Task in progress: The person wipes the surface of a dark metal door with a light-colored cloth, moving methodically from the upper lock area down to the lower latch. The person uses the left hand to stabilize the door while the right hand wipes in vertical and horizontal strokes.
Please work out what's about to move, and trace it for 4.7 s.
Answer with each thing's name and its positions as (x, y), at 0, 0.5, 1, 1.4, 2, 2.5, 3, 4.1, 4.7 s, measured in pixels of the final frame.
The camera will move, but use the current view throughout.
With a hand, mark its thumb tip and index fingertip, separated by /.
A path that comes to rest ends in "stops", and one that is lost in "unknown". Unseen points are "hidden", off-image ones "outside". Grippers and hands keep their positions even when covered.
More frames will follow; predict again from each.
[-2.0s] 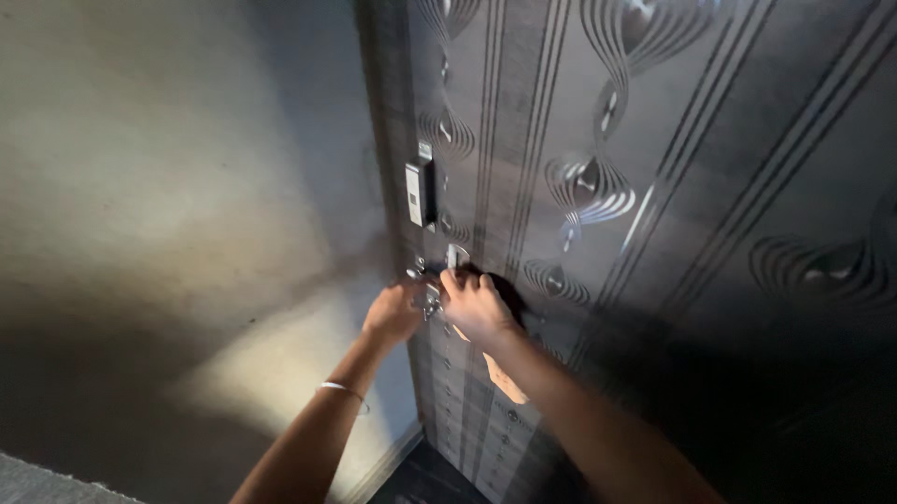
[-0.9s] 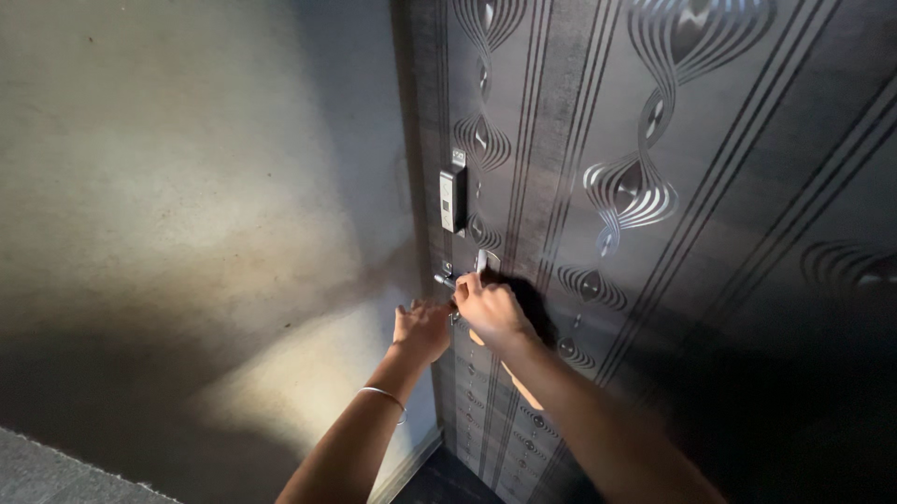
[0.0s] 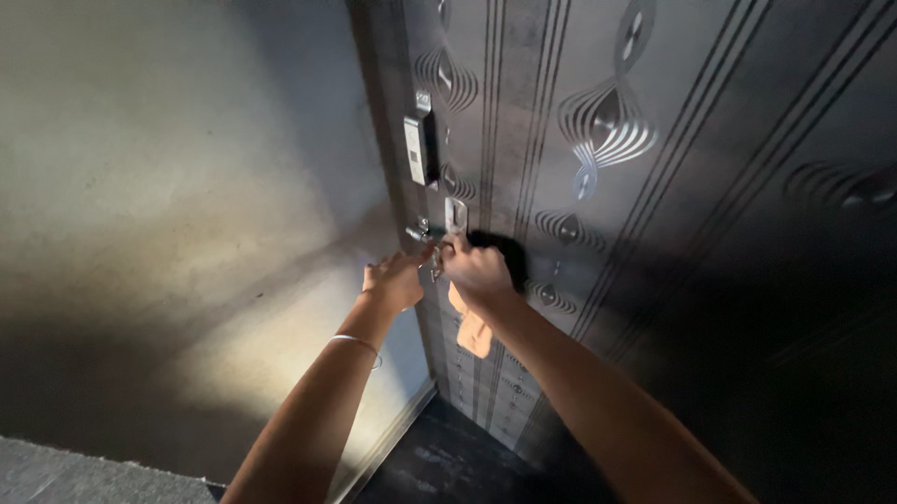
peach-colored cloth: (472, 325) (481, 330) (473, 306) (503, 339) (513, 363) (578, 312) (656, 280) outside hidden
left hand: (407, 280)/(434, 235) (408, 272)/(432, 232) (403, 278)/(421, 246) (407, 271)/(423, 233) (439, 295)/(450, 273) (465, 214)/(468, 192) (495, 135)/(485, 82) outside outside
right hand: (455, 258)/(455, 249) (452, 248)/(447, 245) (479, 289)/(473, 265) (492, 282)/(494, 273) (517, 321)/(510, 289) (580, 308)/(583, 265) (658, 247)/(690, 165) outside unknown

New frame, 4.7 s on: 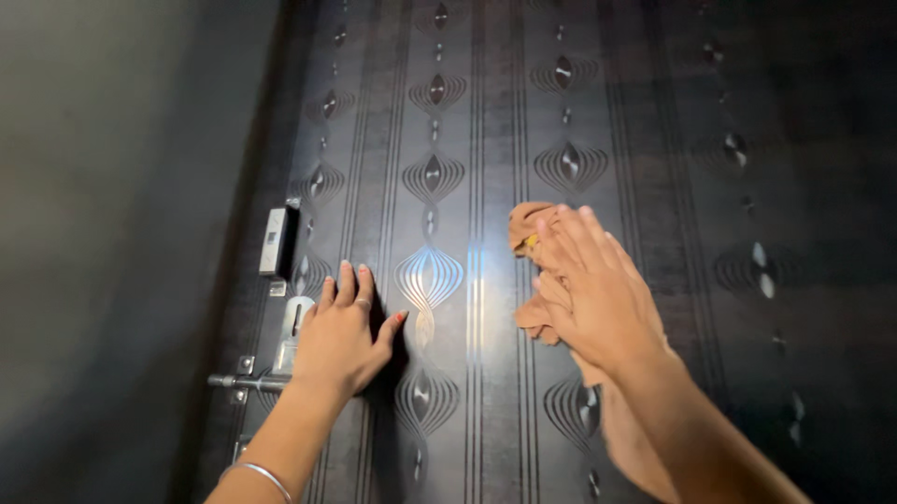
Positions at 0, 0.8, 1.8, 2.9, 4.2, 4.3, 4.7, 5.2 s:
peach-colored cloth: (582, 336) (553, 425) (484, 433) (566, 363) (615, 325) (655, 324) (746, 353) (576, 387)
right hand: (537, 280)/(537, 221) (496, 385)/(477, 350) (454, 388)/(434, 343) (528, 297)/(509, 252) (577, 243)/(571, 212) (632, 234)/(632, 192) (763, 287)/(787, 238) (541, 319)/(524, 278)

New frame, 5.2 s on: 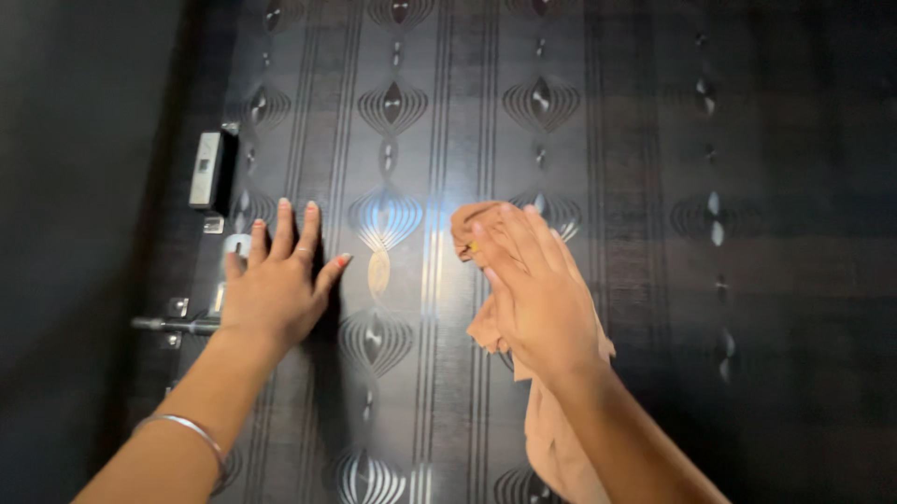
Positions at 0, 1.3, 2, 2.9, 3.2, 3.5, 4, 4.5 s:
peach-colored cloth: (526, 343) (579, 344) (661, 318) (697, 304) (649, 337) (600, 354) (827, 334) (644, 369)
left hand: (346, 261)/(310, 204) (446, 258)/(380, 210) (458, 262)/(400, 214) (456, 267)/(402, 218) stops
right hand: (494, 275)/(478, 232) (539, 269)/(522, 222) (656, 223)/(658, 192) (681, 214)/(683, 165) (641, 253)/(652, 199) (561, 280)/(545, 231) (821, 240)/(832, 175) (619, 290)/(611, 238)

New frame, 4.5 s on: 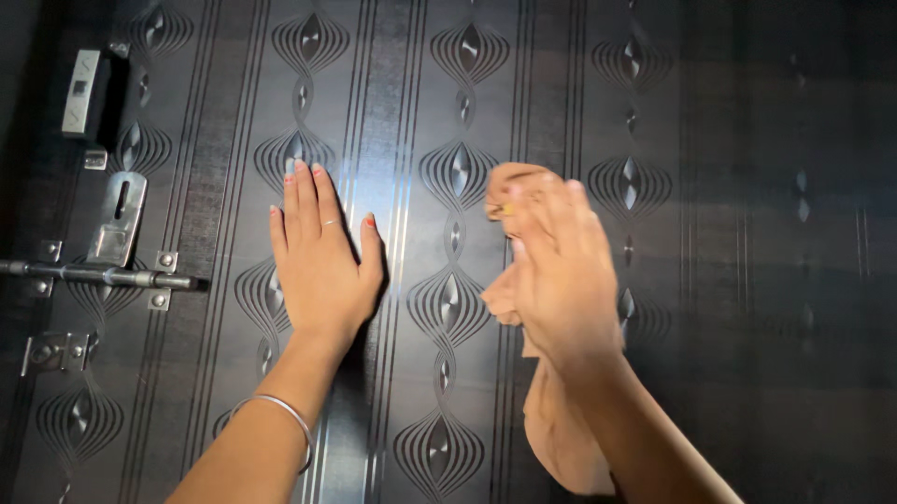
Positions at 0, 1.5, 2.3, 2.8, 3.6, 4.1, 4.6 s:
peach-colored cloth: (540, 315) (697, 287) (684, 295) (822, 314) (497, 268) (572, 249) (449, 239)
left hand: (368, 222)/(312, 168) (372, 238)/(322, 181) (382, 258)/(334, 200) (378, 257)/(331, 200) (382, 257)/(328, 196) (391, 265)/(334, 194) (348, 239)/(277, 185)
right hand: (525, 245)/(520, 197) (704, 207)/(717, 151) (691, 221)/(709, 168) (866, 223)/outside (470, 200)/(461, 150) (557, 170)/(554, 119) (417, 164)/(405, 120)

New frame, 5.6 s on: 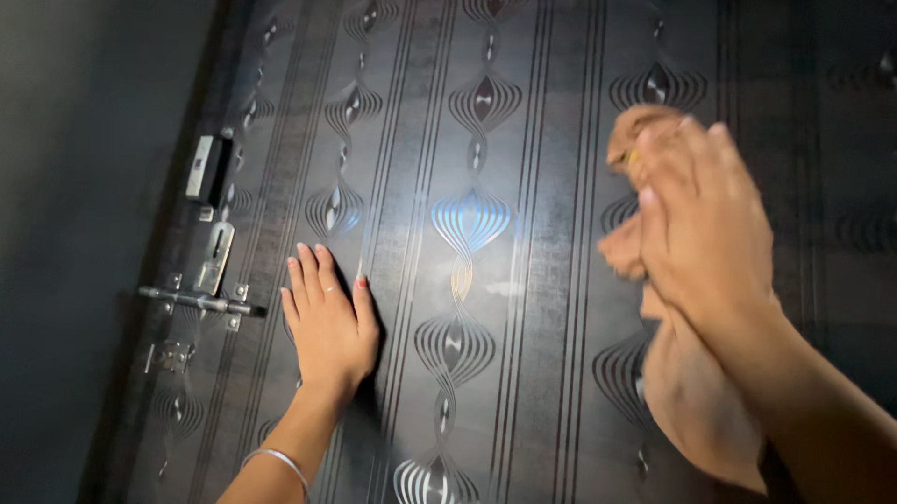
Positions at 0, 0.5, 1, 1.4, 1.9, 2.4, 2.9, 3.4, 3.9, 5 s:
peach-colored cloth: (673, 287) (656, 329) (461, 293) (457, 273) (422, 242) (530, 251) (383, 260) (517, 227) (453, 204) (456, 253)
left hand: (361, 283)/(317, 249) (377, 236)/(319, 195) (350, 227)/(325, 176) (356, 218)/(328, 172) (352, 214)/(316, 176) (351, 216)/(318, 176) (340, 217)/(310, 175) (325, 215)/(299, 175) (320, 217)/(296, 175) (462, 292)/(402, 215)
right hand: (646, 198)/(644, 144) (641, 258)/(629, 205) (429, 218)/(424, 185) (427, 217)/(407, 181) (388, 174)/(379, 143) (517, 177)/(521, 138) (371, 247)/(354, 202) (526, 189)/(523, 154) (454, 163)/(440, 128) (417, 198)/(406, 163)

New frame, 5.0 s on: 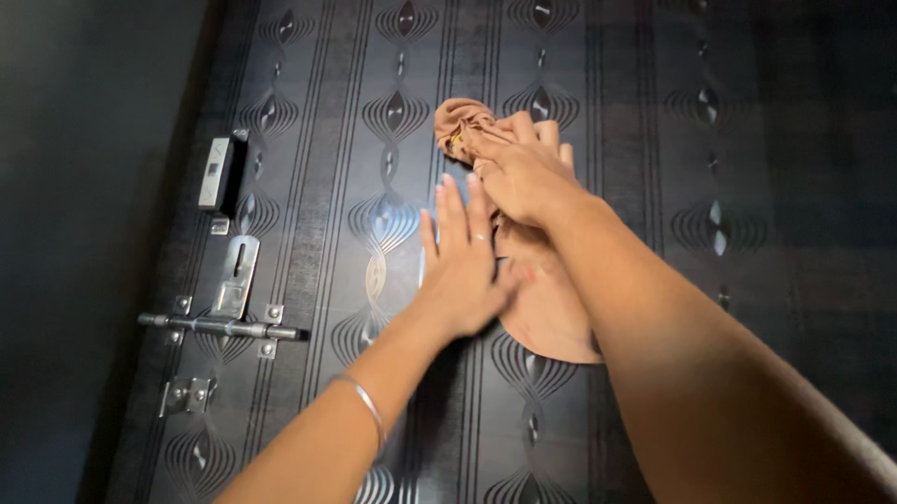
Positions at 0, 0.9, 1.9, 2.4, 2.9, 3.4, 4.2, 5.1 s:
peach-colored cloth: (516, 231) (455, 158) (296, 178) (246, 193) (216, 232) (218, 265) (293, 207) (384, 203)
left hand: (529, 268)/(467, 182) (517, 156)/(486, 115) (334, 145)/(316, 98) (310, 156)/(276, 117) (270, 194)/(226, 155) (282, 221)/(234, 181) (333, 178)/(334, 130) (424, 191)/(443, 140)
right hand: (480, 169)/(466, 137) (450, 183)/(452, 138) (497, 174)/(487, 135) (499, 174)/(488, 138) (500, 180)/(492, 145) (507, 179)/(498, 145) (505, 173)/(496, 139) (508, 170)/(497, 137)

